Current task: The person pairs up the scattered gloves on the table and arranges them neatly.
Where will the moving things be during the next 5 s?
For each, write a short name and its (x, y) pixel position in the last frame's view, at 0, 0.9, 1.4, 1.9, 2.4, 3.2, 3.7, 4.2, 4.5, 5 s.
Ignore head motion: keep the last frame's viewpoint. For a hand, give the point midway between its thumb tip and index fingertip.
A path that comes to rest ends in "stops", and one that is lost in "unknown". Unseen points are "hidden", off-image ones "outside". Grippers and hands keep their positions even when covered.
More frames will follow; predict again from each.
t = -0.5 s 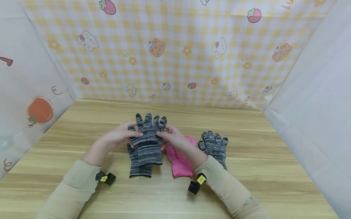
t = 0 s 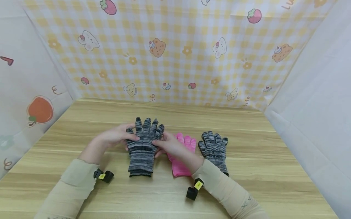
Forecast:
gray and black striped knit glove: (143, 146) (142, 151) stops
left hand: (135, 132) (132, 138) (133, 138) (130, 138) (127, 139) (127, 143) (127, 144) (126, 144) (128, 143) (132, 139)
right hand: (149, 139) (147, 147) (148, 145) (155, 140) (152, 139) (143, 173) (146, 174) (149, 175) (148, 176) (147, 177)

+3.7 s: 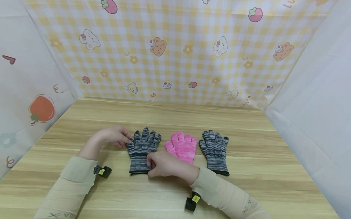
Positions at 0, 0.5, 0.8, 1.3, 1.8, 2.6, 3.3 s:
left hand: (128, 143) (127, 143) (128, 142) (133, 137) (138, 132) stops

